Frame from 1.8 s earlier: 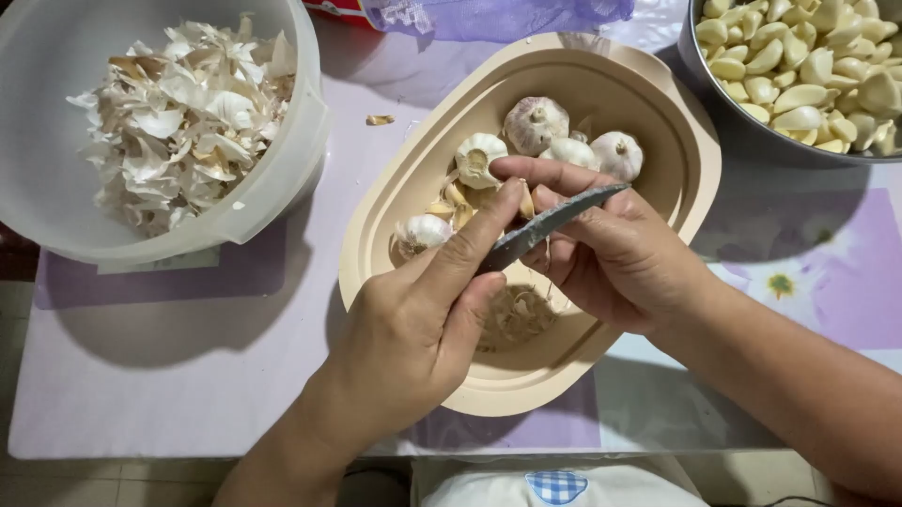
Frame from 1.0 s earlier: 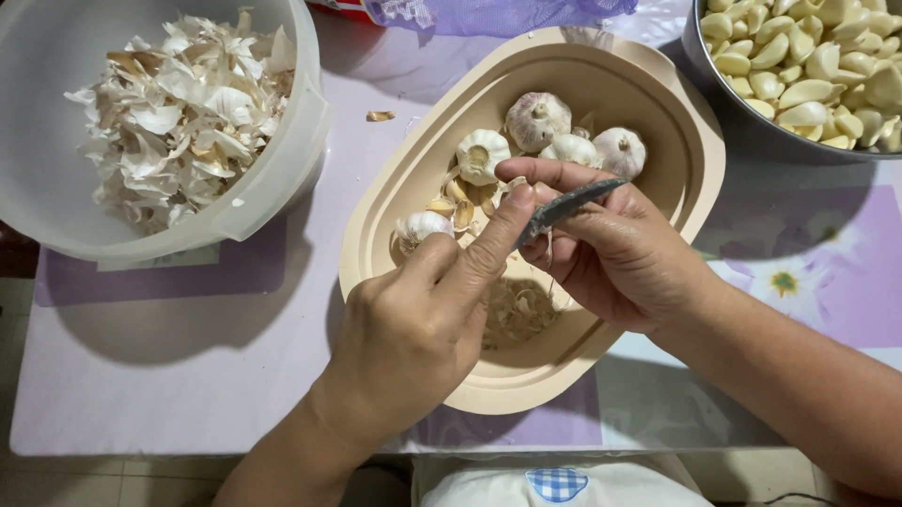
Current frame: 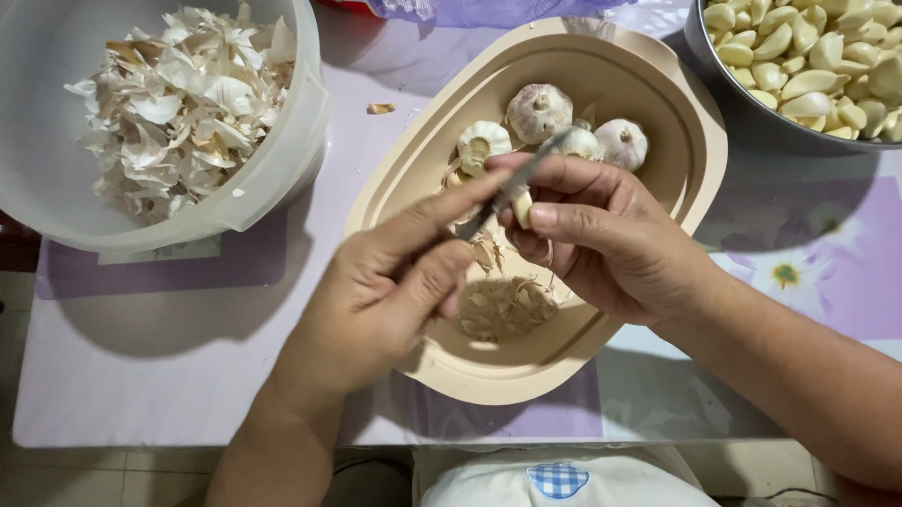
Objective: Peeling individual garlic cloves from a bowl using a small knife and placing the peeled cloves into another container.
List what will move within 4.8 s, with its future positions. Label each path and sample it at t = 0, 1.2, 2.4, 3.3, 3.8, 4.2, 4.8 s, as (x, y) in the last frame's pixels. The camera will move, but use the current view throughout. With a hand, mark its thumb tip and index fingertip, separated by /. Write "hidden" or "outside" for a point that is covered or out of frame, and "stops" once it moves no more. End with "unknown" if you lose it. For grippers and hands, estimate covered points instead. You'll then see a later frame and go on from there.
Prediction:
small paring knife: (502, 193) (508, 231) (459, 179) (498, 218) (515, 230) (522, 212) (481, 165)
plump garlic clove: hidden hidden (516, 200) (508, 199) (521, 207) (520, 203) (545, 197)
left hand: (472, 269)/(492, 182) (480, 276)/(493, 177) (442, 233)/(441, 140) (472, 270)/(486, 184) (484, 274)/(504, 201) (484, 268)/(504, 205) (454, 250)/(472, 172)
right hand: (535, 220)/(494, 167) (541, 212)/(513, 161) unknown

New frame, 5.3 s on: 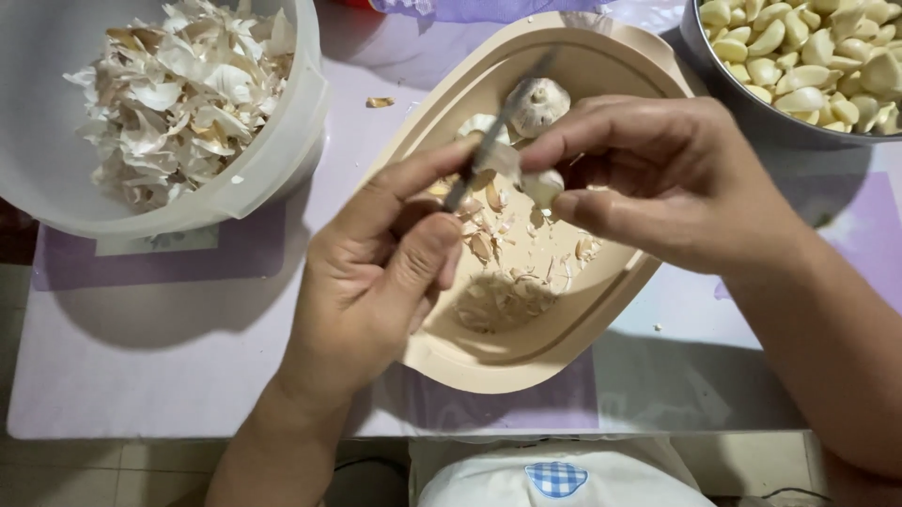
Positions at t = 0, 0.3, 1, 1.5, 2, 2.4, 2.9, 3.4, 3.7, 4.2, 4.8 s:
small paring knife: (479, 155) (385, 101) (529, 204) (535, 194) (511, 184) (512, 182) (507, 207) (508, 180) (514, 169) (511, 169) (452, 139)
plump garlic clove: (543, 184) (543, 163) (531, 160) (528, 159) (528, 178) (532, 178) (526, 169) (522, 179) (527, 174) (528, 183) (545, 147)
left hand: (455, 231)/(467, 148) (392, 194)/(390, 115) (494, 257)/(509, 172) (490, 251)/(511, 178) (478, 245)/(508, 167) (474, 242)/(509, 169) (481, 249)/(501, 163) (478, 247)/(505, 165) (473, 239)/(502, 163) (460, 233)/(496, 167) (433, 210)/(433, 113)
right hand: (555, 203)/(528, 160) (555, 182)/(530, 135) (551, 169)/(522, 128) (552, 178)/(522, 137) (547, 191)/(527, 139) (553, 189)/(530, 140) (543, 196)/(525, 154) (537, 201)/(534, 156) (548, 191)/(531, 150) (545, 198)/(529, 157) (563, 161)/(533, 114)

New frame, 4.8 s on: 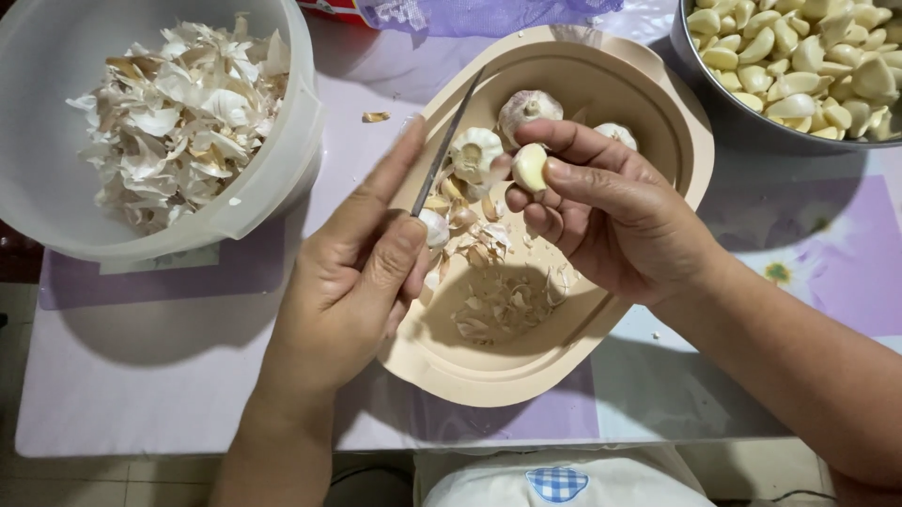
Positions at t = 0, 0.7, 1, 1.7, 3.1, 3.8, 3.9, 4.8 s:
small paring knife: (437, 163) (500, 229) (513, 213) (499, 212) (498, 221) (496, 209) (499, 207) (425, 166)
plump garlic clove: (530, 168) (510, 191) (512, 190) (508, 191) (509, 192) (517, 184) stops
left hand: (420, 233)/(419, 139) (477, 276)/(482, 181) (474, 267)/(486, 192) (471, 267)/(488, 183) (470, 272)/(482, 188) (461, 268)/(491, 193) (465, 268)/(491, 192) (407, 233)/(406, 145)
right hand: (549, 179)/(519, 132) (534, 205)/(507, 165) (529, 211)/(509, 166) (525, 211)/(505, 164) (527, 215)/(525, 165) (531, 203)/(522, 157) (534, 202)/(517, 152) (532, 204)/(519, 150)

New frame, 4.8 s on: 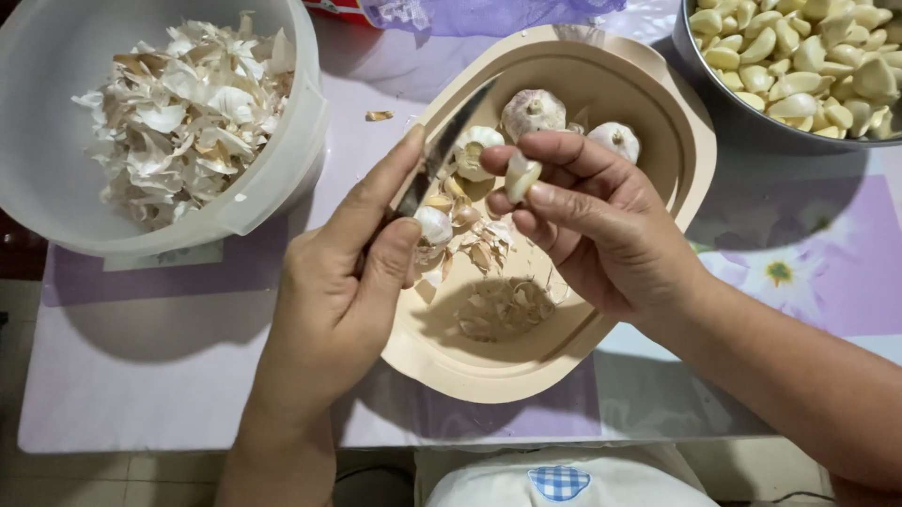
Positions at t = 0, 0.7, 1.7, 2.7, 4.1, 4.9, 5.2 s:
small paring knife: (430, 163) (513, 227) (500, 206) (497, 230) (469, 173) (506, 215) (524, 224)
plump garlic clove: (521, 177) (517, 199) (521, 196) (510, 192) (525, 174) (518, 176) (517, 182)
left hand: (412, 230)/(411, 143) (481, 274)/(493, 191) (475, 266)/(498, 185) (465, 279)/(483, 190) (444, 248)/(459, 166) (471, 273)/(490, 191) (485, 276)/(506, 204)
right hand: (535, 202)/(523, 149) (525, 224)/(521, 177) (525, 221)/(523, 175) (527, 216)/(515, 172) (548, 174)/(517, 144) (541, 175)/(498, 146) (542, 174)/(498, 155)

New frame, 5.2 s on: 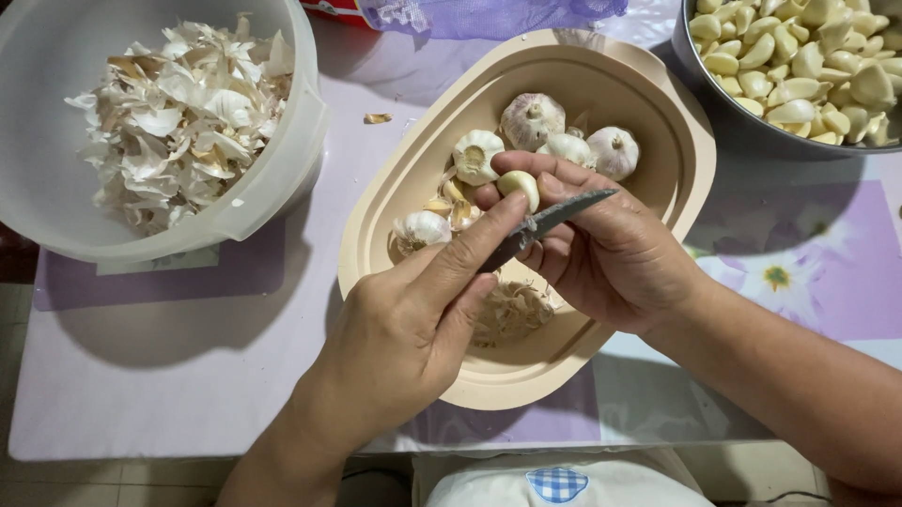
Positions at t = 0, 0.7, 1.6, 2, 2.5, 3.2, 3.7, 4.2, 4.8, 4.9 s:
small paring knife: (527, 232) (541, 222) (505, 212) (534, 231) (550, 223) (496, 199) (513, 235) (515, 222) (503, 224) (510, 230)
plump garlic clove: (519, 189) (514, 194) (521, 210) (524, 200) (517, 201) (523, 208) (518, 191) (526, 189) stops
left hand: (486, 283)/(509, 212) (459, 288)/(514, 218) (466, 275)/(488, 198) (488, 283)/(511, 212) (459, 294)/(521, 222) (465, 268)/(477, 188) (476, 284)/(495, 202) (475, 278)/(498, 202) (467, 281)/(483, 197) (473, 285)/(493, 201)
right hand: (545, 181)/(499, 161) (537, 181)/(496, 176) (537, 195)/(498, 184) (539, 184)/(498, 180) (537, 186)/(500, 188) (536, 195)/(514, 198) (539, 189)/(511, 162) (544, 209)/(528, 167) (539, 202)/(522, 161) (540, 200)/(520, 160)

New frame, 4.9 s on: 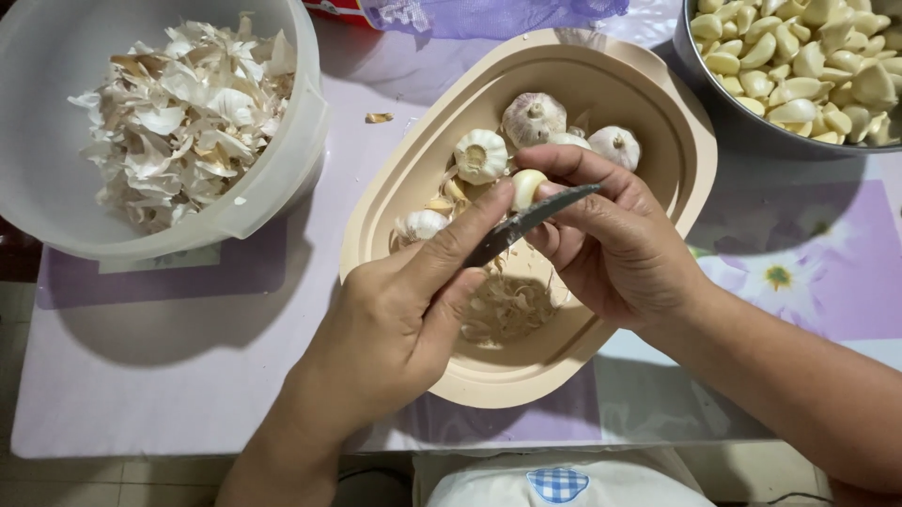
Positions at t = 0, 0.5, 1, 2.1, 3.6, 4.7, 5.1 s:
small paring knife: (512, 228) (509, 222) (520, 207) (469, 195) (515, 216) (454, 202) (449, 192)
plump garlic clove: (527, 187) (526, 185) (527, 181) (526, 190) (530, 183) (648, 79) hidden
left hand: (475, 283)/(495, 198) (473, 277)/(493, 195) (446, 287)/(499, 201) (447, 258)/(455, 166) (475, 280)/(506, 199) (444, 257)/(451, 174) (433, 244)/(413, 143)
right hand: (542, 198)/(522, 159) (547, 209)/(525, 157) (548, 207)/(530, 158) (543, 202)/(524, 159) (544, 217)/(540, 133) (659, 108)/(674, 5) unknown

